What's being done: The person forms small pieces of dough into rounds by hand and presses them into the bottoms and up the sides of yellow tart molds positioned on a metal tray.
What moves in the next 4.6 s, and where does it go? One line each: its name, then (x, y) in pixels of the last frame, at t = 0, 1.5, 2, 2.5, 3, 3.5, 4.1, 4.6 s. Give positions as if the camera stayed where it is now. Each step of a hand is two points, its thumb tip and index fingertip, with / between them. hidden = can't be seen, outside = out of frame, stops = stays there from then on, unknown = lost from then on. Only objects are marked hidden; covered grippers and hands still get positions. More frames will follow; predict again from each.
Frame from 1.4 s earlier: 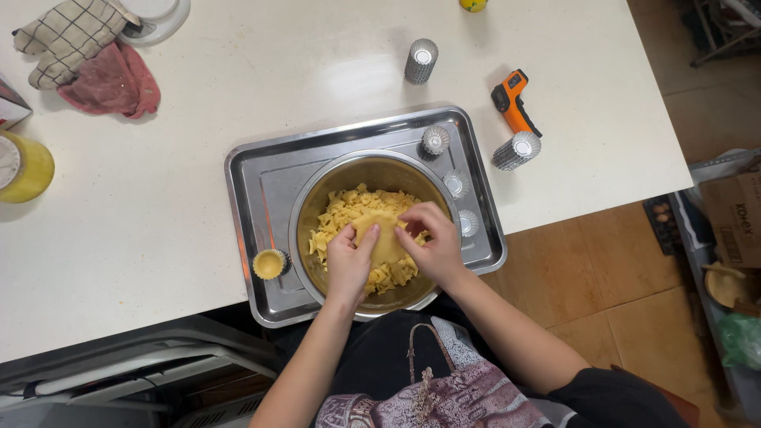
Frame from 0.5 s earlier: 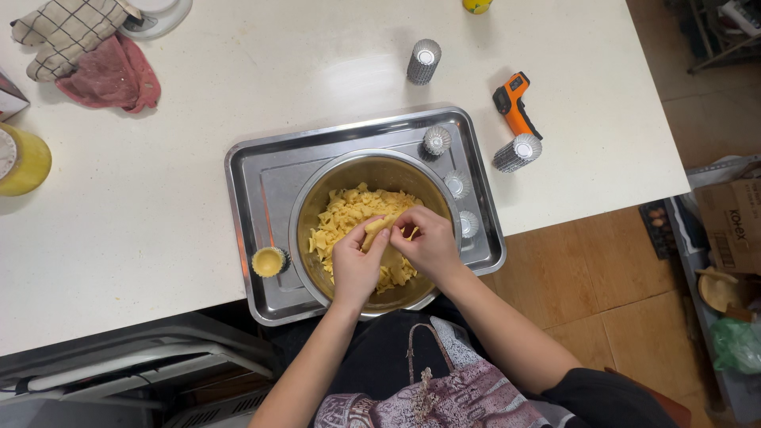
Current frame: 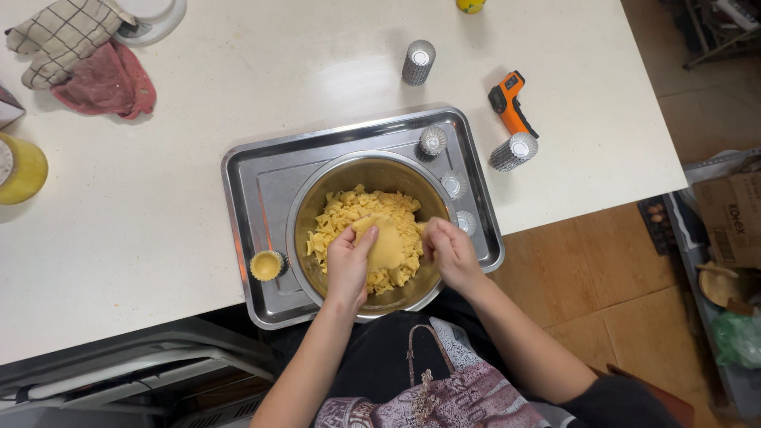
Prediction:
flattened yellow dough round: (380, 241) (397, 235) (395, 235) (392, 231) (395, 233) (397, 236) stops
left hand: (373, 229)/(377, 218) (391, 231)/(386, 212) (380, 227)/(381, 225) (384, 234)/(377, 229) (391, 233)/(394, 234) (389, 237)/(386, 239) (394, 232)/(390, 224) (390, 239)/(389, 234)
right hand: (432, 231)/(431, 247) (423, 230)/(417, 226) (404, 227)/(386, 240) (399, 238)/(393, 232) (401, 234)/(397, 242) (399, 241)/(395, 239) (397, 229)/(391, 220) (400, 235)/(397, 226)

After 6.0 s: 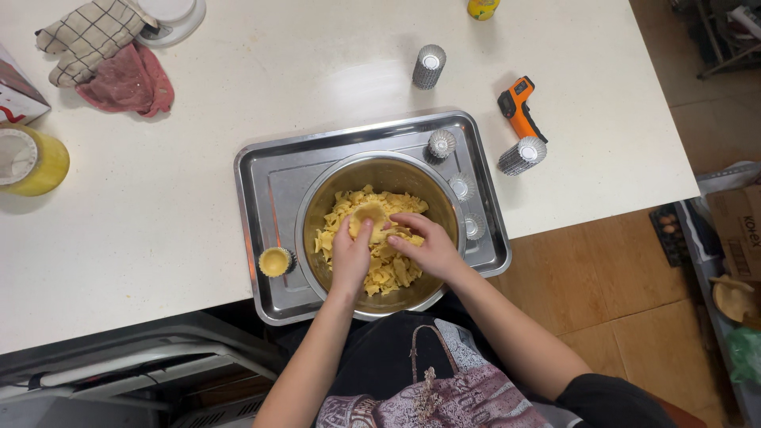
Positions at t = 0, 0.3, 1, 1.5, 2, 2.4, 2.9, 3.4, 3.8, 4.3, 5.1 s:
flattened yellow dough round: (370, 221) (388, 236) (386, 233) (371, 222) (386, 234) stops
fluted metal tart mold: (370, 222) (388, 236) (386, 233) (371, 223) (386, 234) stops
left hand: (367, 221)/(369, 212) (381, 233)/(380, 224) (385, 233)/(387, 228) (370, 221)/(370, 217) (384, 234)/(383, 228) (383, 231)/(386, 232) (381, 228)/(379, 237) (384, 236)/(379, 237) (385, 237)/(379, 233) (384, 236)/(384, 241) (383, 234)/(385, 236)

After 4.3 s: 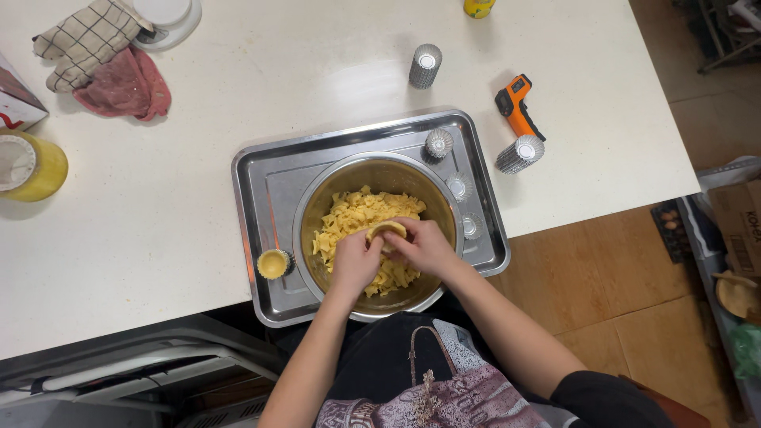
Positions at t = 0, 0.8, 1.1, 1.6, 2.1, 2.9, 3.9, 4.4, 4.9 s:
left hand: (383, 237)/(383, 243) (382, 236)/(384, 237) (384, 238)/(384, 232) (380, 235)/(379, 225) (380, 238)/(379, 224) (378, 239)/(376, 225) (380, 238)/(389, 240) (380, 238)/(380, 230) (367, 233)/(373, 227)
right hand: (387, 235)/(383, 226) (392, 239)/(385, 226) (391, 237)/(383, 223) (386, 234)/(382, 226) (390, 237)/(382, 225) (392, 234)/(387, 223) (402, 223)/(389, 222) (387, 237)/(391, 240) (394, 233)/(384, 238)

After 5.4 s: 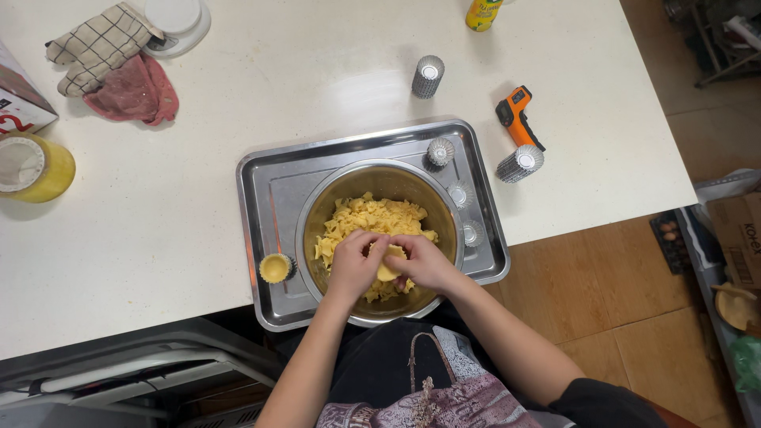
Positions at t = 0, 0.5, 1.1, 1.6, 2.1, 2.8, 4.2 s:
flattened yellow dough round: (389, 260) (397, 249) (395, 255) (399, 250) (395, 257) (395, 259) (395, 245)
fluted metal tart mold: (389, 262) (397, 250) (395, 256) (399, 251) (395, 259) (395, 259) (395, 246)
left hand: (387, 240)/(383, 237) (372, 234)/(372, 232) (391, 241)/(381, 247) (372, 234)/(372, 234) (381, 232)/(387, 242) stops
right hand: (386, 259)/(377, 252) (398, 248)/(397, 232) (390, 253)/(386, 245) (396, 252)/(393, 238) (389, 257)/(392, 245) (392, 254)/(387, 249) (393, 240)/(390, 232)

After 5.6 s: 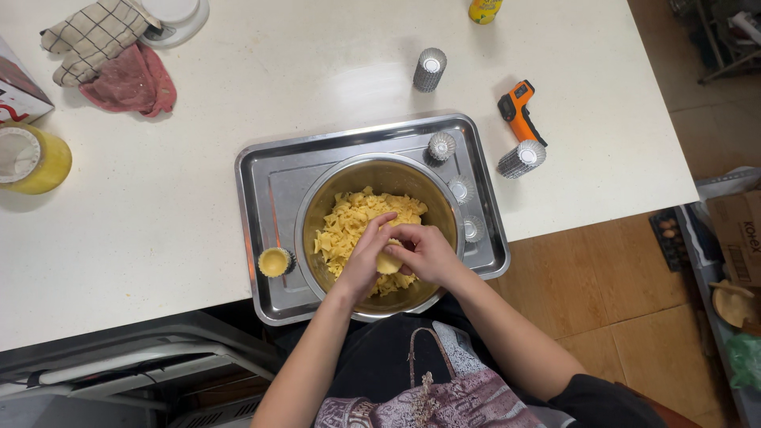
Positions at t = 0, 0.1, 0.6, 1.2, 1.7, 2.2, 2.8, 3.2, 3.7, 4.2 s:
flattened yellow dough round: (389, 257) (388, 257) (387, 259) (377, 246) (364, 242) (382, 239) (385, 239) (384, 241) (386, 239) (388, 235)
fluted metal tart mold: (389, 258) (388, 258) (387, 260) (377, 247) (364, 243) (382, 239) (385, 239) (384, 241) (386, 239) (388, 236)
left hand: (382, 226)/(398, 217) (383, 225)/(398, 215) (371, 221)/(402, 223) (365, 223)/(379, 215) (329, 220)/(365, 217) (381, 237)/(377, 224) (383, 238)/(389, 236) (383, 241)/(386, 224) stops
right hand: (389, 249)/(383, 243) (388, 250)/(381, 240) (391, 239)/(383, 245) (382, 244)/(378, 227) (397, 236)/(397, 212) (390, 236)/(387, 223) (391, 234)/(388, 230) (392, 236)/(388, 233) (391, 237)/(387, 233) (390, 236)/(386, 217)

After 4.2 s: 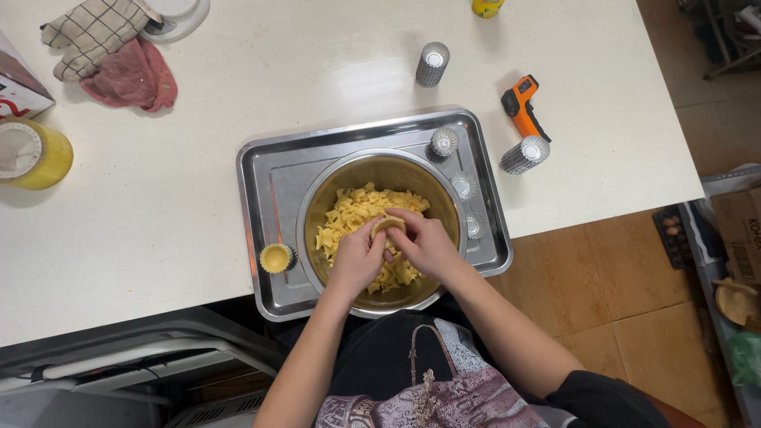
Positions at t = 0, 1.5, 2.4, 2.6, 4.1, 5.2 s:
left hand: (385, 233)/(389, 217) (384, 230)/(390, 220) (388, 231)/(390, 219) (389, 234)/(387, 218) (387, 233)/(395, 224) (389, 233)/(383, 237)
right hand: (391, 232)/(387, 213) (393, 230)/(387, 218) (395, 231)/(389, 220) (399, 230)/(392, 218) (395, 234)/(391, 225) (389, 243)/(386, 235)

